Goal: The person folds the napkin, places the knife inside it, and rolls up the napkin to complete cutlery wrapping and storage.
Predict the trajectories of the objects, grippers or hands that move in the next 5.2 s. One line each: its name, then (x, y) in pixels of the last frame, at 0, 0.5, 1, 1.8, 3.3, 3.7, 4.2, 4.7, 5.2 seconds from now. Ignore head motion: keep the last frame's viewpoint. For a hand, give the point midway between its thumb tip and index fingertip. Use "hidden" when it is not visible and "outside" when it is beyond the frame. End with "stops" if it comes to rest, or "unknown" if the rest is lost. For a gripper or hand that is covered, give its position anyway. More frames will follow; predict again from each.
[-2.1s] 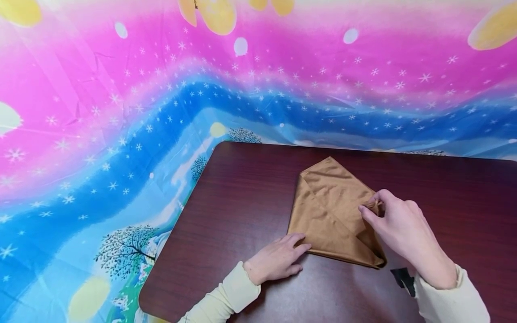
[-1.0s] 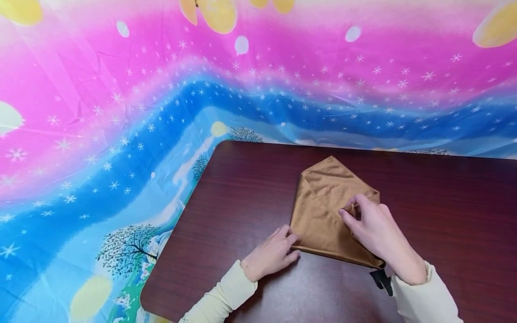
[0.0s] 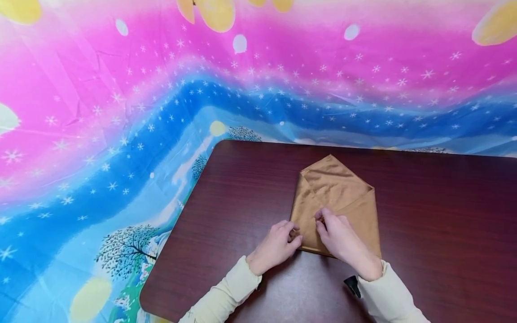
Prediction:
left hand: (304, 234) (304, 233) (306, 233) (303, 236) (293, 242) stops
right hand: (320, 221) (312, 226) (308, 232) (332, 237) (374, 261) (370, 263) (364, 259) (360, 254) (357, 252)

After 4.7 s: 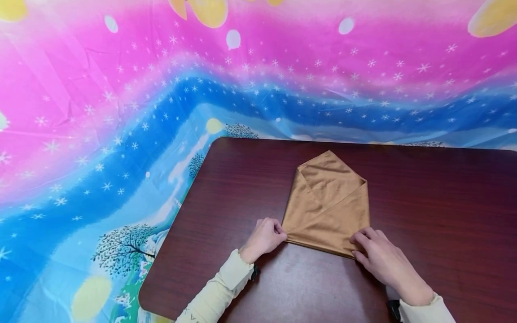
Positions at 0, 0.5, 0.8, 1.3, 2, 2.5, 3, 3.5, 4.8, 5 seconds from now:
left hand: (286, 237) (287, 237) (296, 239) (300, 243) (297, 245) (296, 245) (294, 244) (292, 238) stops
right hand: (357, 249) (354, 247) (354, 247) (348, 250) (351, 253) (351, 254) (355, 256) (359, 254) (370, 255) (370, 255)

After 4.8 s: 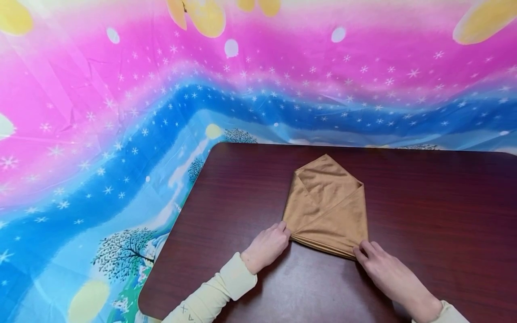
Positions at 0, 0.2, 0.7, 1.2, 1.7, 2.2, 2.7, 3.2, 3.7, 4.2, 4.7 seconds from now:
left hand: (288, 239) (288, 241) (289, 243) (288, 243) (286, 239) (286, 234) (286, 231) (285, 231) (280, 233) (280, 233) (283, 228)
right hand: (366, 255) (366, 256) (365, 255) (366, 255) (368, 255) (366, 253) (364, 244) stops

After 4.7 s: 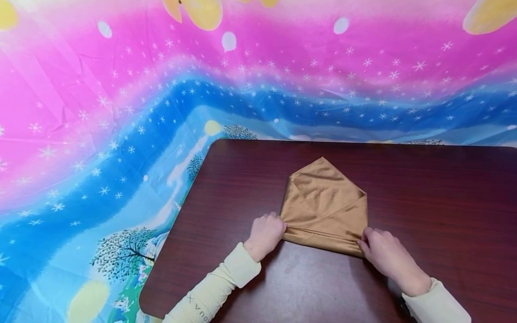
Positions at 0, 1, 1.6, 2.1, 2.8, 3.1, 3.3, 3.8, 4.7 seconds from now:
left hand: (283, 226) (283, 224) (304, 241) (299, 238) (287, 234) (287, 234) (286, 234) (283, 234) (282, 229)
right hand: (365, 244) (352, 245) (349, 242) (351, 250) (356, 248) (359, 249) (360, 247) stops

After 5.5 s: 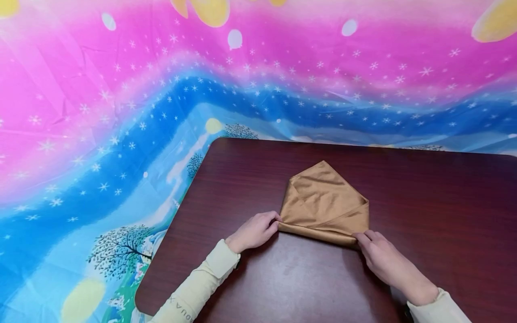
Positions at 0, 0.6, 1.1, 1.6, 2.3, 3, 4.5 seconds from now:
right hand: (360, 242) (359, 239) (361, 237) (360, 235) (364, 233) (366, 233) (362, 241)

